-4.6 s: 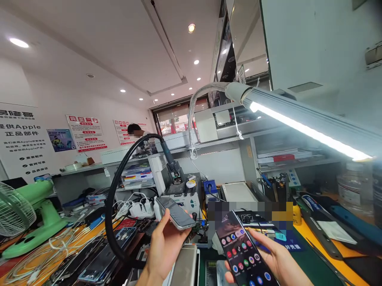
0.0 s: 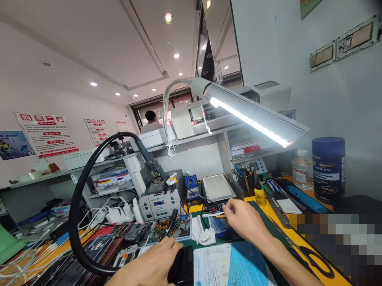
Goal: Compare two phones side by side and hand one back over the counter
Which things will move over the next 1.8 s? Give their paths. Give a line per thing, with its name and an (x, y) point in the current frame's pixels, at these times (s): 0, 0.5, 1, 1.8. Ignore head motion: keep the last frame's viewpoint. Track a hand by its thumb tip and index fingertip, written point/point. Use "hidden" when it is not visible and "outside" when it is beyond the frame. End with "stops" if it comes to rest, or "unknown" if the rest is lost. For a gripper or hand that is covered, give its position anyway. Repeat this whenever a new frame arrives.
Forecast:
black smartphone with round camera module: (181, 266) (181, 234) (206, 202) (186, 216)
left hand: outside/(184, 248) (177, 235)/(181, 224) (189, 207)/(175, 188) (184, 232)/(191, 208)
right hand: (224, 208)/(228, 212) (206, 222)/(201, 224) (209, 211)/(200, 210) (196, 263)/(188, 228)

